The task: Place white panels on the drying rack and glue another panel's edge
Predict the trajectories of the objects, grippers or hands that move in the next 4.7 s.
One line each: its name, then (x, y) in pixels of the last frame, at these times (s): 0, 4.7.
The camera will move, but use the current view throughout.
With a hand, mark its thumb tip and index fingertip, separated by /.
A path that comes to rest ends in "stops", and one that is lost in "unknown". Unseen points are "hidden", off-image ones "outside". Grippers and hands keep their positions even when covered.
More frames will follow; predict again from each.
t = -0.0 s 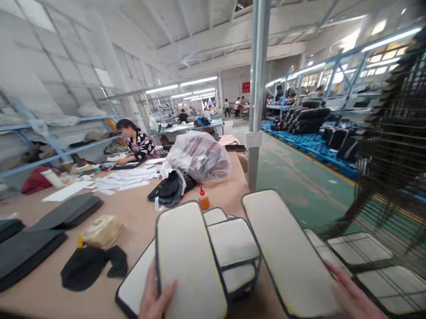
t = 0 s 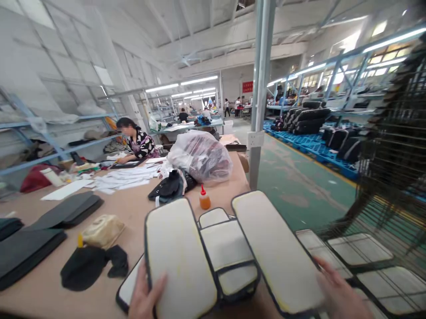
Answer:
left hand: (165, 267)/(152, 252) (212, 272)/(206, 260)

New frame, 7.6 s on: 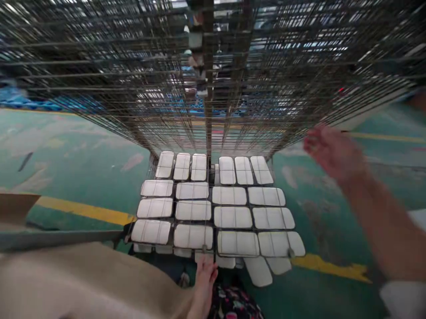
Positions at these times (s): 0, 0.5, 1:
right hand: (320, 133)/(315, 131) (251, 241)/(248, 243) (258, 250)/(259, 255)

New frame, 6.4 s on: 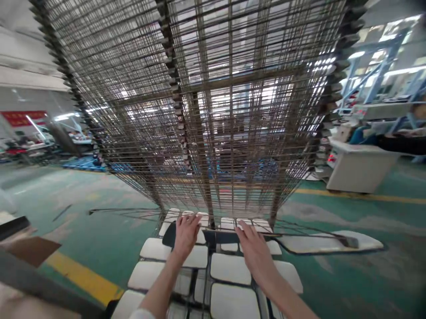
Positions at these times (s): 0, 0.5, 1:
white panel with black edging: (223, 237) (238, 228) hidden
white panel with black edging: (328, 243) (310, 231) (304, 225)
white panel with black edging: (178, 235) (166, 233) (168, 221)
wire drying rack shelf: (213, 226) (201, 214) (199, 212)
left hand: (199, 225)/(203, 218) (200, 215)/(202, 209) (199, 213)/(202, 205)
right hand: (250, 245)/(237, 232) (243, 230)/(236, 230) unknown

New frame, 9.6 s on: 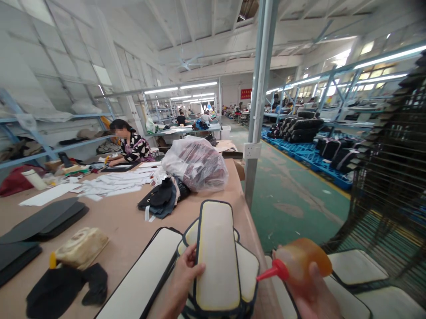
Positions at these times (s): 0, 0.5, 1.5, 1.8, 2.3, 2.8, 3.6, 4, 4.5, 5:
white panel with black edging: (218, 257) (211, 259) (222, 267) (225, 268) (226, 269) (228, 269) (228, 270) (228, 270) (227, 265) (223, 259)
glue bottle with red nozzle: (300, 263) (305, 250) (307, 250) (313, 253) (313, 258) (315, 258) (324, 268) (321, 267) (318, 266) (310, 263)
left hand: (206, 264)/(199, 243) (189, 261)/(191, 245) (183, 259)/(192, 245) (184, 260)/(194, 245) (184, 260)/(195, 246) (185, 261)/(195, 247) (185, 260)/(195, 247) (186, 260)/(196, 247) (186, 257)/(195, 242) (184, 255)/(194, 241)
right hand: (312, 261)/(294, 251) (321, 251)/(307, 239) (315, 248)/(309, 238) (327, 257)/(323, 236) (318, 258)/(310, 239) (315, 259)/(314, 241) (319, 270)/(328, 253) unknown

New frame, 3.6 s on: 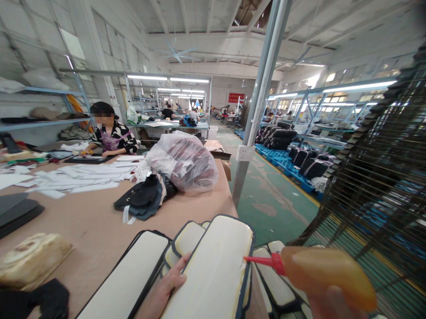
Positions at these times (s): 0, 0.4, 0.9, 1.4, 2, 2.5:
white panel with black edging: (214, 275) (214, 274) (214, 269) (210, 262) (210, 258) (210, 254)
glue bottle with red nozzle: (324, 276) (321, 275) (318, 274) (311, 270) (302, 266) hidden
left hand: (180, 274)/(190, 257) (181, 274)/(190, 256) (182, 271)/(189, 250) (179, 268)/(188, 249) (180, 267)/(187, 245) (181, 265)/(188, 245)

